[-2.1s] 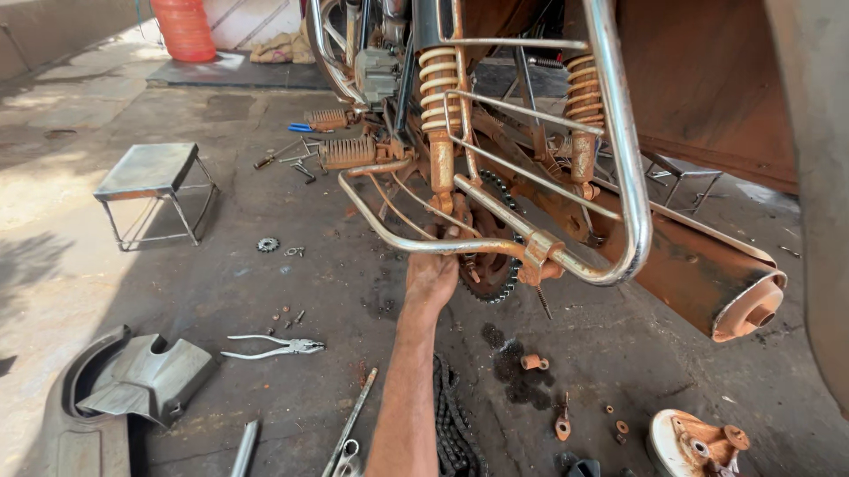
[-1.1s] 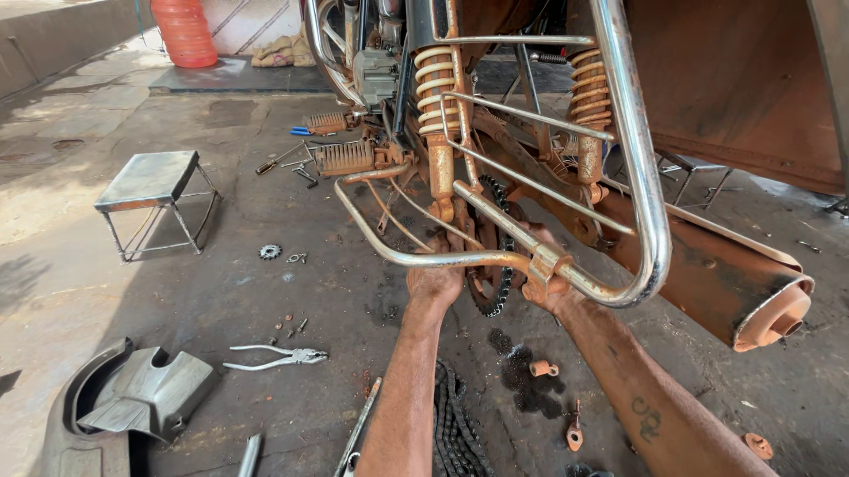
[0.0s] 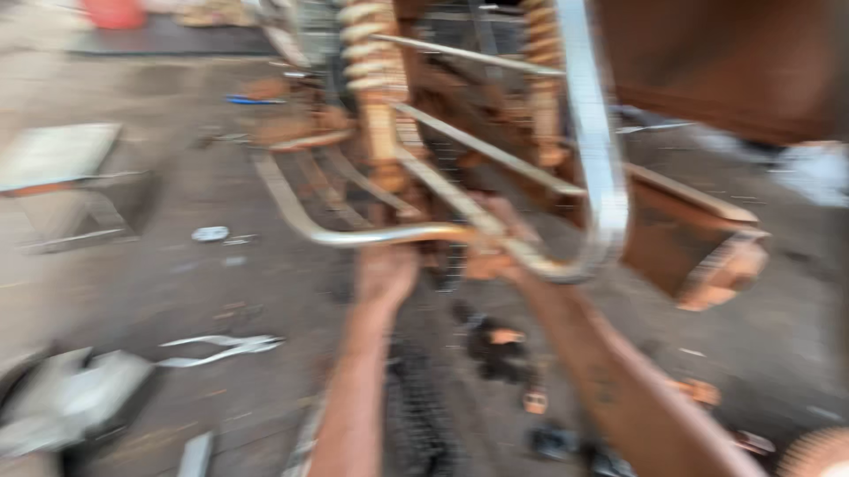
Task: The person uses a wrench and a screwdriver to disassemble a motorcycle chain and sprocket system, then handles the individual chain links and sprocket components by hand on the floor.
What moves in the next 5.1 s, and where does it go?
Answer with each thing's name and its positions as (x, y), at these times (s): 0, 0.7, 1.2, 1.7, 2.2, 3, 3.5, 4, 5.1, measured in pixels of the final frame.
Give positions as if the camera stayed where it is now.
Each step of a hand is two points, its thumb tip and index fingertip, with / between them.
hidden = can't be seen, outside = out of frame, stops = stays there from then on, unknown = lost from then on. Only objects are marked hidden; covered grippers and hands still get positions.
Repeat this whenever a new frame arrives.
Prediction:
large rusty rear sprocket with hub: (446, 219) (448, 218) (439, 233) (458, 226) (453, 229) (450, 227) (453, 228) (447, 227) (512, 255)
left hand: (407, 229)/(393, 204) (403, 237)/(399, 221) (408, 216)/(403, 211) (415, 206)/(404, 194) (418, 211)/(401, 194) (418, 220)/(407, 220) (410, 223)/(403, 232) (406, 229)/(400, 235) (364, 277)/(386, 295)
right hand: (483, 209)/(460, 198) (503, 180)/(490, 176) (521, 247)/(481, 204) (512, 220)/(485, 203) (513, 211)/(483, 200) (509, 206)/(485, 202) (518, 207)/(493, 201) (519, 213)/(491, 209) (539, 225)/(514, 231)

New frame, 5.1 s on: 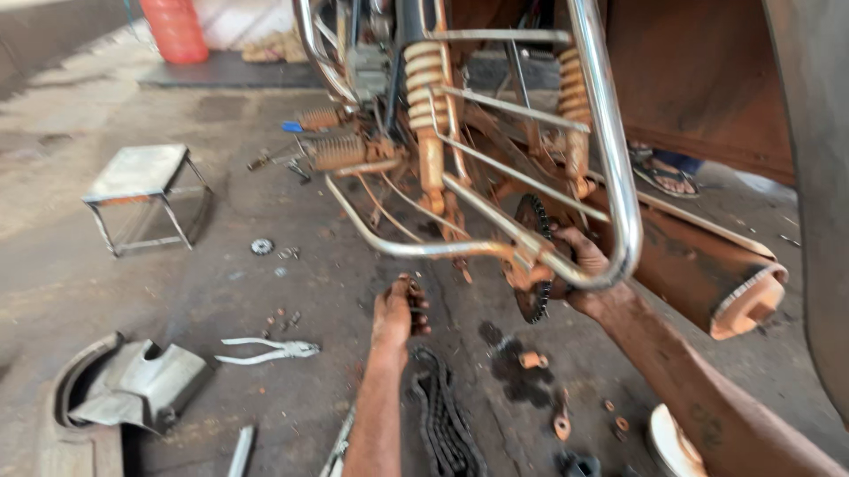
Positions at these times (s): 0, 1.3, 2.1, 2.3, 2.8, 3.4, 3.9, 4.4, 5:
large rusty rear sprocket with hub: (535, 258) (612, 437) (602, 438) (601, 435) (608, 431) (590, 438) (589, 445) (590, 452) outside
left hand: (401, 275)/(419, 292) (569, 452)/(570, 427) (578, 448)/(567, 433) (556, 451)/(553, 436) (473, 463)/(470, 457) (574, 468)/(554, 450) (539, 448)/(534, 446) (437, 462)/(423, 447) (526, 459)/(529, 460)
right hand: (560, 230)/(537, 237) (634, 395)/(600, 397) (627, 397)/(593, 404) (628, 394)/(595, 403) (634, 389)/(595, 396) (611, 392)/(575, 402) (611, 401)/(579, 415) (613, 405)/(578, 415) (605, 436)/(565, 426)

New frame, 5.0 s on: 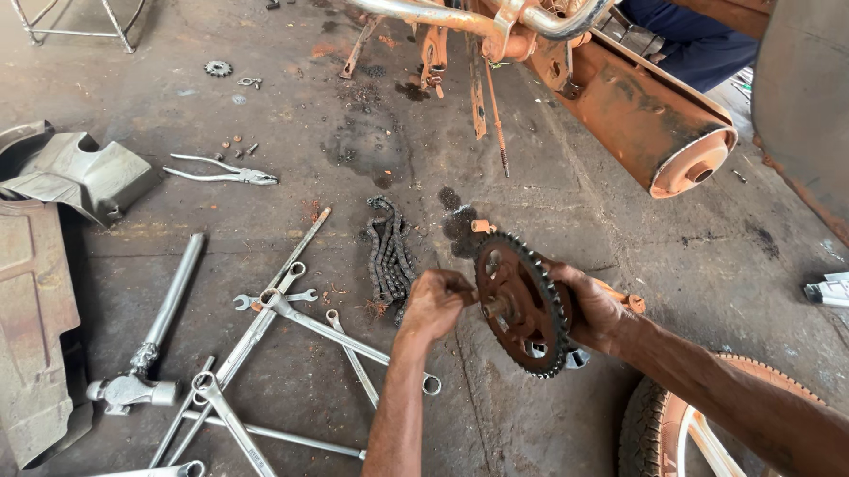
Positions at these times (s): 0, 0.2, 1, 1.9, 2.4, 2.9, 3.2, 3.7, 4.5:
large rusty rear sprocket with hub: (521, 303) (526, 282) (516, 283) (513, 290) (516, 282) (516, 282) (518, 284) (531, 296) (601, 380)
left hand: (474, 297)/(476, 300) (467, 309)/(470, 312) (468, 275)/(466, 253) (427, 286)/(430, 277) (489, 303)/(481, 294) (496, 298)/(496, 294) (474, 290)/(479, 286) (372, 302)/(360, 273) (584, 367)/(572, 353)
right hand: (547, 269)/(514, 270) (556, 249)/(527, 256) (545, 249)/(520, 257) (539, 255)/(512, 264) (548, 246)/(513, 257) (547, 248)/(518, 261) (550, 251)/(519, 263) (562, 258)/(532, 272) (642, 357)/(590, 356)

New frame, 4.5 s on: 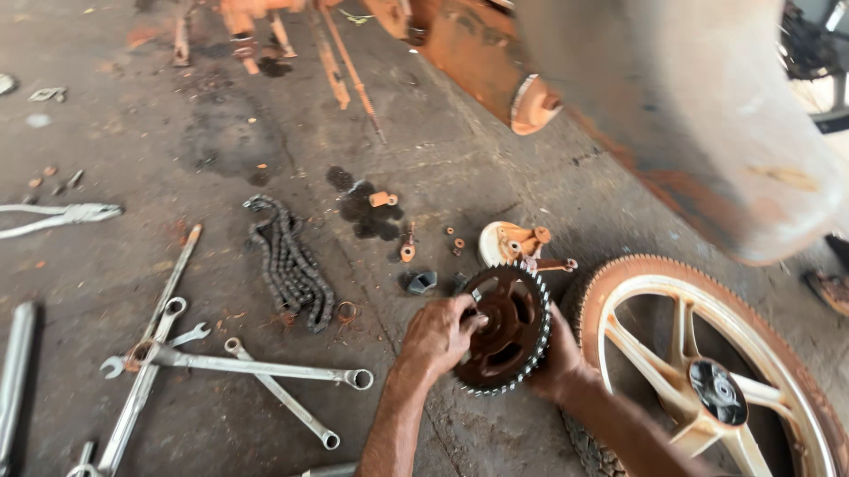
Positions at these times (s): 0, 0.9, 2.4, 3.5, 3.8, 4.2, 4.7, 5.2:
large rusty rear sprocket with hub: (501, 329) (499, 389) hidden (462, 366) stops
rusty chain adjuster with bolt: (245, 50) (245, 50) (245, 50) (212, 162) (227, 149) (197, 136) (151, 205) (163, 231)
small open-end wrench: (155, 350) (155, 350) (155, 350) (155, 350) (155, 350) (155, 350) (169, 325) (220, 314)
left hand: (487, 318)/(475, 307) (490, 339)/(474, 335) (68, 311)/(19, 300) (191, 145)/(194, 175) (207, 140)/(207, 154) (190, 151)/(177, 136) (157, 215)/(144, 203) (158, 246)/(151, 240)
right hand: (537, 293)/(493, 304) (548, 306)/(532, 303) (354, 191)/(349, 181) (224, 167)/(221, 180) (225, 165)/(214, 161) (265, 207)/(266, 201) (225, 325)/(208, 301) (238, 302)/(240, 296)

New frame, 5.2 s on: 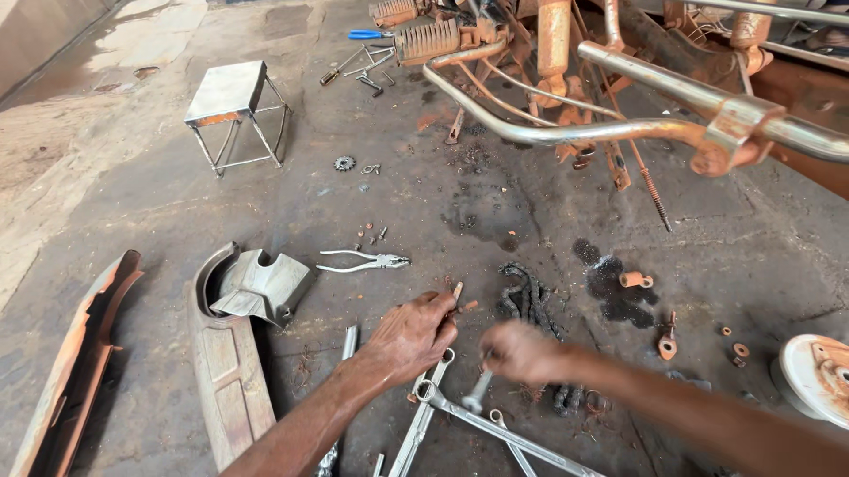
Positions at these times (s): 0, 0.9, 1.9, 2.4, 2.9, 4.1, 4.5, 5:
rusty chain adjuster with bolt: (458, 309) (510, 329) (510, 305) (536, 306) (559, 348) (601, 391) (592, 382) (588, 379)
small open-end wrench: (482, 384) (677, 415) (636, 376) (669, 419) (646, 392) (725, 419) (737, 429) (734, 442)
left hand: (451, 320)/(444, 313) (533, 367)/(511, 347) (540, 335)/(513, 321) (540, 341)/(532, 322) (376, 390)/(371, 380) (442, 456)/(430, 448) outside/(391, 448) (372, 473)/(355, 461)
right hand: (490, 369)/(491, 362) (609, 366)/(592, 356) (569, 351)/(567, 343) (556, 319)/(545, 307) (585, 337)/(598, 349) (628, 374)/(636, 377) (629, 373)/(632, 380) (625, 372)/(628, 378)

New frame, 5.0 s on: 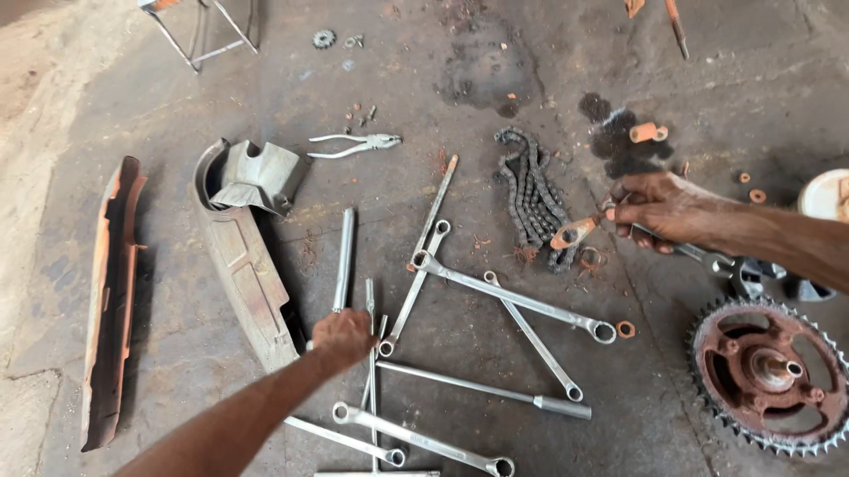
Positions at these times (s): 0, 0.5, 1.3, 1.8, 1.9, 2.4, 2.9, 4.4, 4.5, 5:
rusty chain adjuster with bolt: (577, 232) (564, 231) (591, 197) (821, 187) (842, 221) outside outside outside outside hidden
small open-end wrench: (679, 246) (678, 253) (695, 238) outside outside outside outside outside outside (814, 325)
large T-handle socket wrench: (478, 388) (477, 390) (500, 432) outside outside hidden outside outside outside outside
left hand: (376, 332)/(360, 325) (369, 368)/(369, 341) (360, 375)/(351, 343) (565, 337)/(539, 299) (661, 354)/(610, 308) (791, 387)/(759, 409) outside outside outside (753, 310)/(735, 307)
right hand: (603, 213)/(608, 220) (596, 213)/(597, 217) (638, 185)/(632, 186) outside outside outside outside outside outside (826, 375)/(823, 348)

